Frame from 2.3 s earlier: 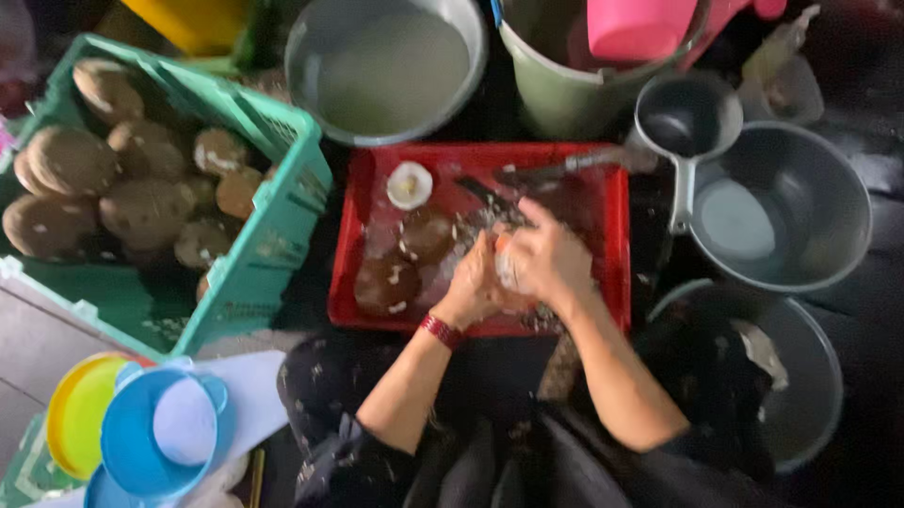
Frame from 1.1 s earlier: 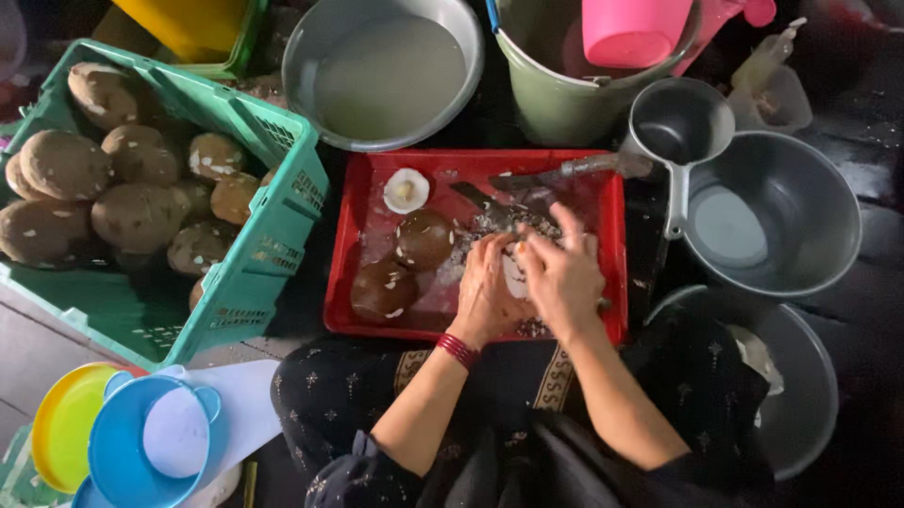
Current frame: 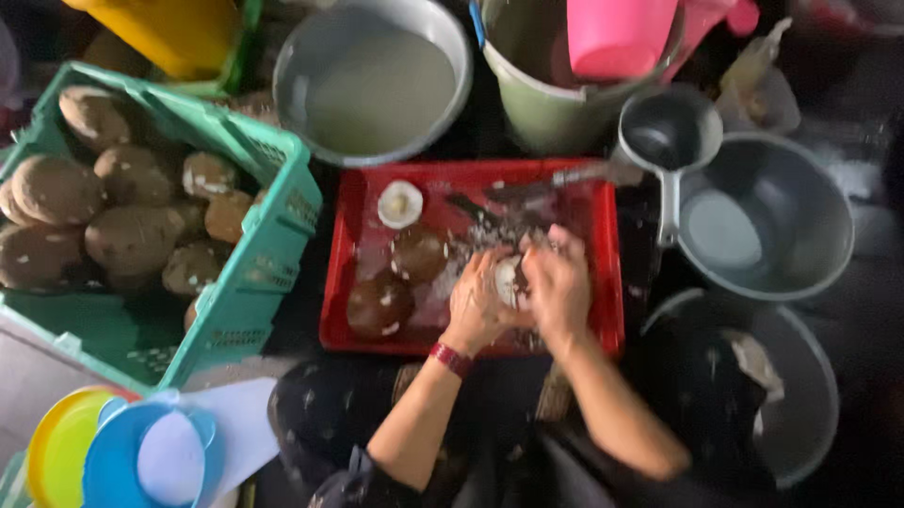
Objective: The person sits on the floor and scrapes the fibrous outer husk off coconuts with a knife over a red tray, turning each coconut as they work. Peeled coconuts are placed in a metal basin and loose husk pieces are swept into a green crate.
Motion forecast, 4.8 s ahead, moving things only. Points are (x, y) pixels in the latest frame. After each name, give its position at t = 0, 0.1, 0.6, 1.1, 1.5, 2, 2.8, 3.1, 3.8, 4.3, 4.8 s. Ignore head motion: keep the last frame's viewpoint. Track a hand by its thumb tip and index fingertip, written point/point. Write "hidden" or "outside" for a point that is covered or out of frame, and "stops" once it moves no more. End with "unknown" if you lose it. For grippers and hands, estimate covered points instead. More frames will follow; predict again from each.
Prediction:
small paring knife: (544, 243) (479, 280) (519, 227) (528, 235) (535, 242) (518, 254) (555, 229) (561, 227) (553, 236) (546, 232) (487, 260)
left hand: (525, 302)/(511, 252) (529, 294)/(519, 248) (529, 309)/(509, 254) (527, 294)/(516, 248) (535, 304)/(509, 249) (538, 295)/(518, 241) (537, 307)/(498, 241) (537, 307)/(509, 247) (537, 307)/(514, 249) (537, 301)/(518, 234) (539, 288)/(516, 234)
right hand: (518, 261)/(519, 251) (510, 278)/(510, 260) (520, 266)/(520, 256) (525, 251)/(524, 246) (521, 257)/(522, 243) (524, 270)/(522, 268) (558, 252)/(542, 247) (553, 250)/(541, 246) (533, 256)/(529, 247) (550, 246)/(544, 237) (520, 266)/(518, 251)

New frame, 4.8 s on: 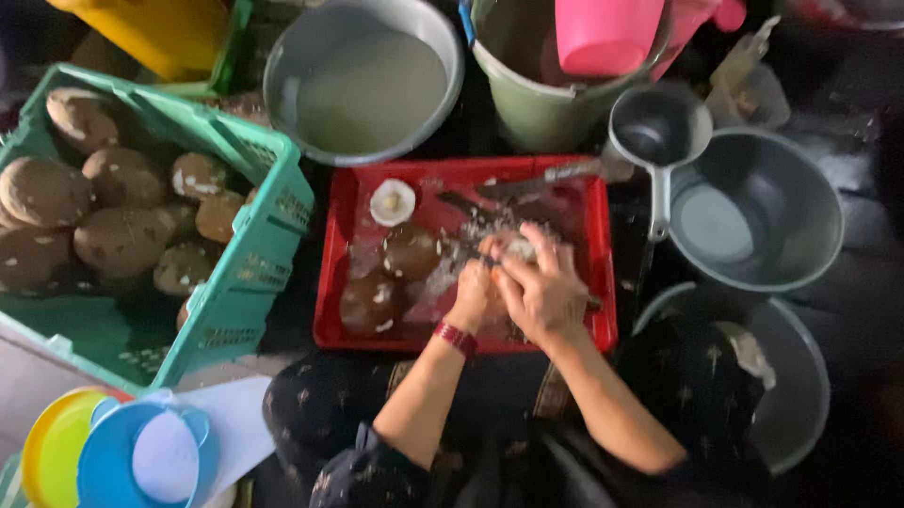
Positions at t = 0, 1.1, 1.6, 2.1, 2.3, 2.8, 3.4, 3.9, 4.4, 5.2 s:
partly peeled white coconut: (514, 262) (525, 266) (523, 272) (524, 262) (517, 269) (519, 266) (514, 269) (527, 257) (520, 266) (514, 282)
small paring knife: (480, 257) (535, 216) (554, 214) (539, 215) (535, 229) (533, 232) (552, 222) (536, 213) (519, 231) (542, 224)
left hand: (533, 285)/(509, 231) (539, 293)/(512, 240) (536, 302)/(519, 235) (537, 294)/(514, 235) (535, 295)/(511, 243) (539, 286)/(519, 230) (542, 304)/(493, 231) (544, 280)/(516, 231) (551, 286)/(523, 231) (526, 312)/(509, 247)
right hand: (513, 262)/(511, 248) (530, 231)/(521, 231) (559, 225)/(542, 225) (538, 243)/(528, 242) (534, 245)/(534, 238) (523, 248)/(522, 234) (555, 241)/(540, 236) (539, 240)/(538, 227) (545, 238)/(545, 230) (544, 242)/(532, 236)

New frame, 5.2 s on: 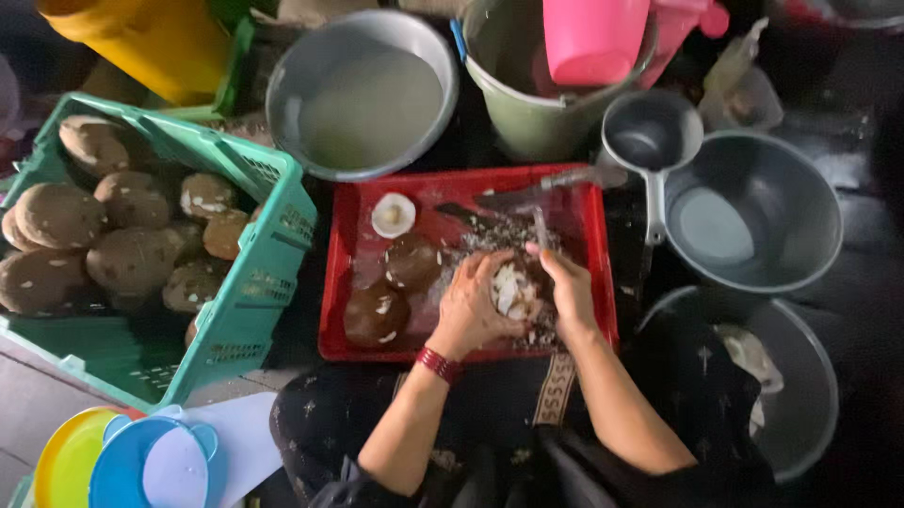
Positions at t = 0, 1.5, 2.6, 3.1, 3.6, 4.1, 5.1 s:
partly peeled white coconut: (516, 291) (504, 276) (519, 280) (511, 282) (520, 279) (519, 272) (512, 287)
left hand: (528, 320)/(509, 256) (530, 298)/(516, 251) (530, 319)/(508, 246) (531, 293)/(509, 251) (532, 306)/(510, 245) (529, 297)/(508, 248) (535, 306)/(508, 256)
right hand: (543, 250)/(532, 244) (523, 277)/(524, 273) (541, 255)/(534, 257) (511, 275)/(515, 260) (541, 249)/(538, 250) (530, 249)/(527, 243) (524, 263)/(529, 258)

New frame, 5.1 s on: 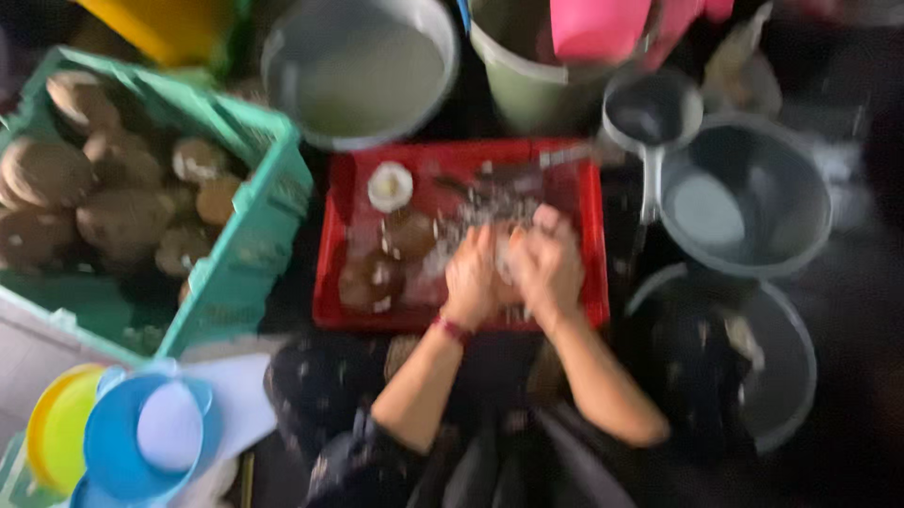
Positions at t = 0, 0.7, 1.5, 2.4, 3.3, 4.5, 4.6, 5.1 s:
small paring knife: hidden (522, 205) (530, 205) hidden (515, 222) (477, 230) (485, 226) (524, 205)
left hand: (529, 279)/(504, 228) (519, 267)/(502, 223) (503, 262)/(509, 212) (529, 277)/(509, 225) (524, 268)/(507, 220) (521, 266)/(502, 221) (521, 271)/(498, 222) (525, 283)/(511, 225)
right hand: (519, 235)/(525, 231) (522, 231)/(521, 218) (542, 217)/(536, 213) (519, 233)/(520, 223) (524, 228)/(524, 228) (516, 237)/(516, 223) (512, 236)/(512, 223) (532, 218)/(521, 218)

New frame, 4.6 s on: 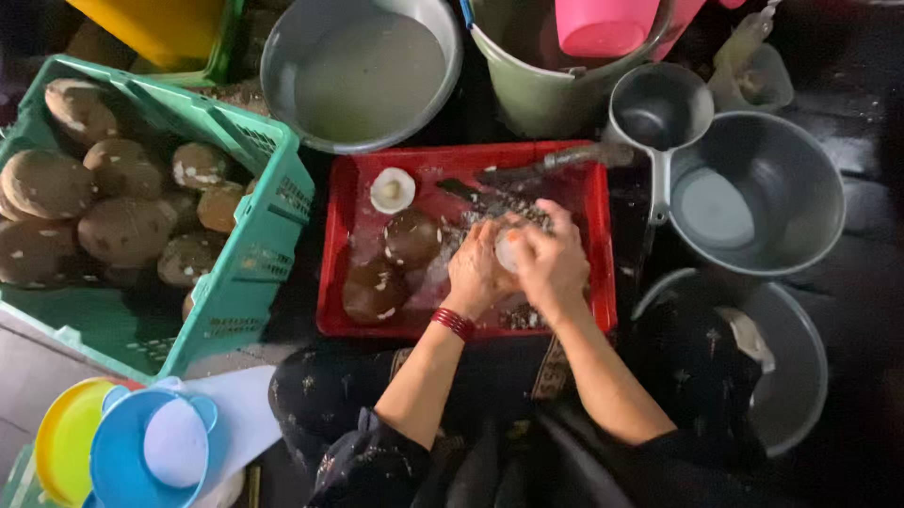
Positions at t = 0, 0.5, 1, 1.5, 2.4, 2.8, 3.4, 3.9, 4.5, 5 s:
small paring knife: (489, 232) (528, 211) (536, 208) (544, 205) (534, 198) (536, 202) (539, 207) (505, 226) (548, 208) (526, 216)
left hand: (526, 277)/(502, 228) (530, 290)/(515, 231) (523, 265)/(514, 224) (520, 284)/(520, 226) (531, 284)/(510, 227) (526, 265)/(516, 224) (535, 282)/(520, 228) (531, 262)/(516, 221) (532, 284)/(517, 229) (533, 280)/(504, 215)
right hand: (516, 243)/(517, 229) (536, 224)/(525, 223) (519, 237)/(523, 225) (542, 221)/(543, 218) (535, 218)/(527, 221) (531, 239)/(535, 229) (532, 235)/(534, 226) (523, 241)/(525, 223) (555, 223)/(543, 220) (530, 231)/(530, 218)

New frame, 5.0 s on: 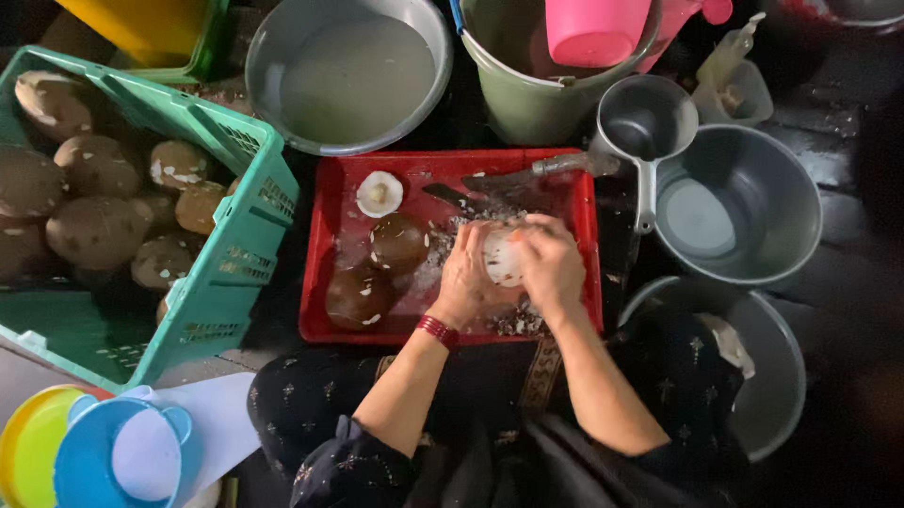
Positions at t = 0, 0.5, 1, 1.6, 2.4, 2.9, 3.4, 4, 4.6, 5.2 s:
small paring knife: (514, 222) (482, 234) (532, 202) (475, 253) (536, 215) (531, 208) (539, 206) (521, 203) (534, 207) (480, 229)
left hand: (520, 285)/(493, 220) (522, 275)/(495, 224) (524, 283)/(508, 222) (515, 275)/(497, 219) (527, 294)/(472, 235) (528, 286)/(469, 246) (521, 283)/(496, 228) (525, 278)/(497, 221) (522, 289)/(473, 225) (523, 269)/(496, 221)
right hand: (519, 237)/(519, 224) (515, 240)/(516, 236) (535, 226)/(527, 222) (503, 266)/(507, 254) (542, 238)/(532, 235) (537, 230)/(527, 222) (522, 234)/(521, 229) (525, 230)/(519, 219) (539, 230)/(530, 231) (507, 247)/(511, 230)

